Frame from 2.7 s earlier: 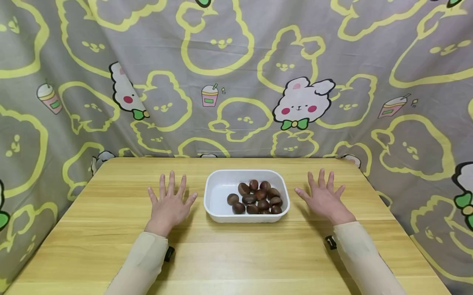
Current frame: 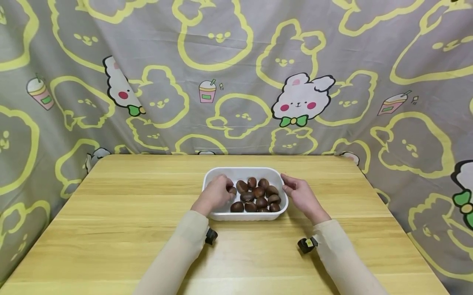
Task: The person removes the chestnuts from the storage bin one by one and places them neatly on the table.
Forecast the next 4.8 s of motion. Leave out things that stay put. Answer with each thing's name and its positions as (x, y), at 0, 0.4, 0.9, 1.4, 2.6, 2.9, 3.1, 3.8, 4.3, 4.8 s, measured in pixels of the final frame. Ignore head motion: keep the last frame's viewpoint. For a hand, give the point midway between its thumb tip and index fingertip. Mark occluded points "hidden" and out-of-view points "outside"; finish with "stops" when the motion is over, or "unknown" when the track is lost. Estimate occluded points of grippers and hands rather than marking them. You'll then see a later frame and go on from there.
brown chestnut: (232, 192) (221, 176) (198, 171) (187, 180) (185, 190) stops
left hand: (233, 194) (222, 177) (199, 172) (188, 180) (185, 190) (187, 177) (198, 173) (242, 200) (242, 208) (242, 209)

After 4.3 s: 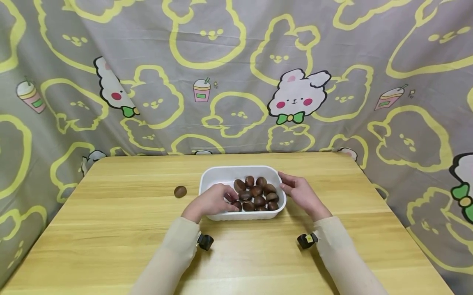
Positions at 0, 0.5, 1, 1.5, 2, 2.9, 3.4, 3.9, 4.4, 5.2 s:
brown chestnut: (236, 206) (237, 205) (237, 203) (233, 194) (213, 183) (174, 184) (167, 188) (164, 192) stops
left hand: (239, 207) (239, 209) (239, 207) (234, 197) (215, 183) (175, 184) (167, 188) (164, 191) (166, 191) (192, 176)

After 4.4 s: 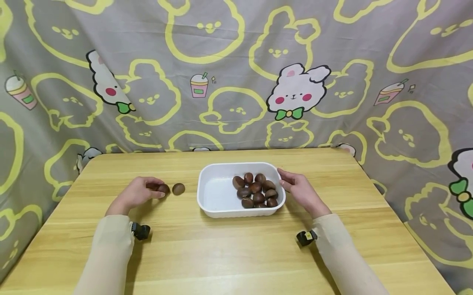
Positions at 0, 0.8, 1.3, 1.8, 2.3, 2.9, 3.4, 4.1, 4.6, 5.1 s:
brown chestnut: (244, 193) (244, 193) (244, 193) (247, 192) (248, 194) (244, 193) (241, 187) (228, 180) (194, 171) (162, 173)
left hand: (164, 189) (190, 174) (236, 185) (248, 191) (250, 196) (247, 195) (244, 190) (229, 182) (195, 172) (162, 173)

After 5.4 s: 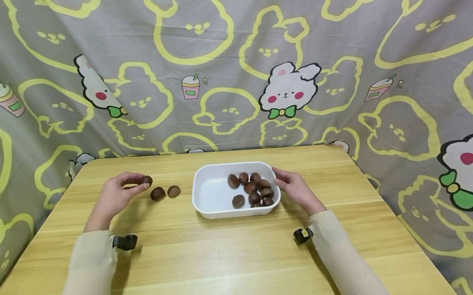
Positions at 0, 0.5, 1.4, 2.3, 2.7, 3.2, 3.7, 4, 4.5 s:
brown chestnut: (146, 181) (139, 194) (142, 199) stops
left hand: (145, 181) (140, 193) (142, 195) (172, 170) (205, 174) (234, 189) (242, 198) (241, 201) (241, 202)

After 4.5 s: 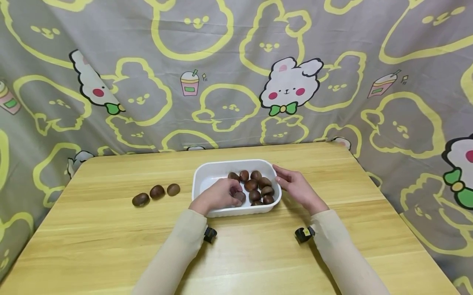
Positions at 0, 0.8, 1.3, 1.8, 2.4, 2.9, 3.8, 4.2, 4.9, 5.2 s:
brown chestnut: (239, 197) (235, 191) (216, 182) (175, 176) (133, 186) (117, 195) (122, 206) stops
left hand: (241, 200) (237, 192) (218, 182) (177, 177) (133, 183) (118, 193) (121, 204) (119, 200) (161, 165) (197, 168)

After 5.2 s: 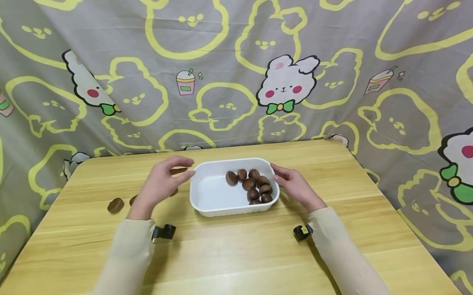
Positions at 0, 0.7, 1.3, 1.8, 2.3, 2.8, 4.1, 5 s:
brown chestnut: (253, 194) (253, 194) (254, 194) (253, 194) (253, 194) (252, 194) (203, 177) (154, 185)
left hand: (193, 168) (252, 189) (256, 194) (256, 195) (255, 195) (254, 197) (205, 181) (154, 187)

